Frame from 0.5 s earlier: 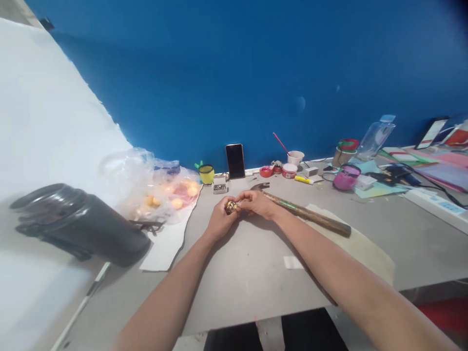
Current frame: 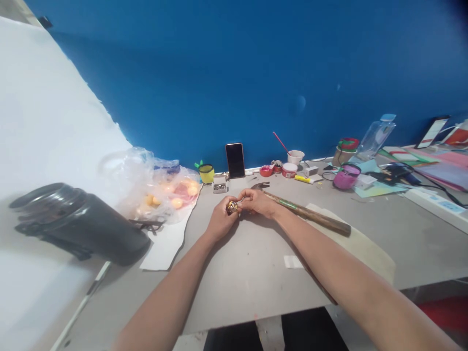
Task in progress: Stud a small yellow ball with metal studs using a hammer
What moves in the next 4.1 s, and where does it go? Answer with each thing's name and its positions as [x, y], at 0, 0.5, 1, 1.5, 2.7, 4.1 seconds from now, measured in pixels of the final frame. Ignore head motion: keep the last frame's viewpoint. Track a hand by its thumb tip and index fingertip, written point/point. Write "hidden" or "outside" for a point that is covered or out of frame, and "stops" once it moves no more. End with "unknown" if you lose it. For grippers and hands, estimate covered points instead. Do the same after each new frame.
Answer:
left hand: [239, 210]/[238, 203] [240, 209]/[237, 203] [238, 211]/[238, 205] [241, 209]/[237, 200] [230, 196]/[238, 201] [230, 199]/[233, 197]
right hand: [237, 207]/[238, 202] [237, 206]/[239, 200] [237, 208]/[239, 204] [237, 200]/[240, 200] [232, 211]/[227, 203] [235, 198]/[233, 196]

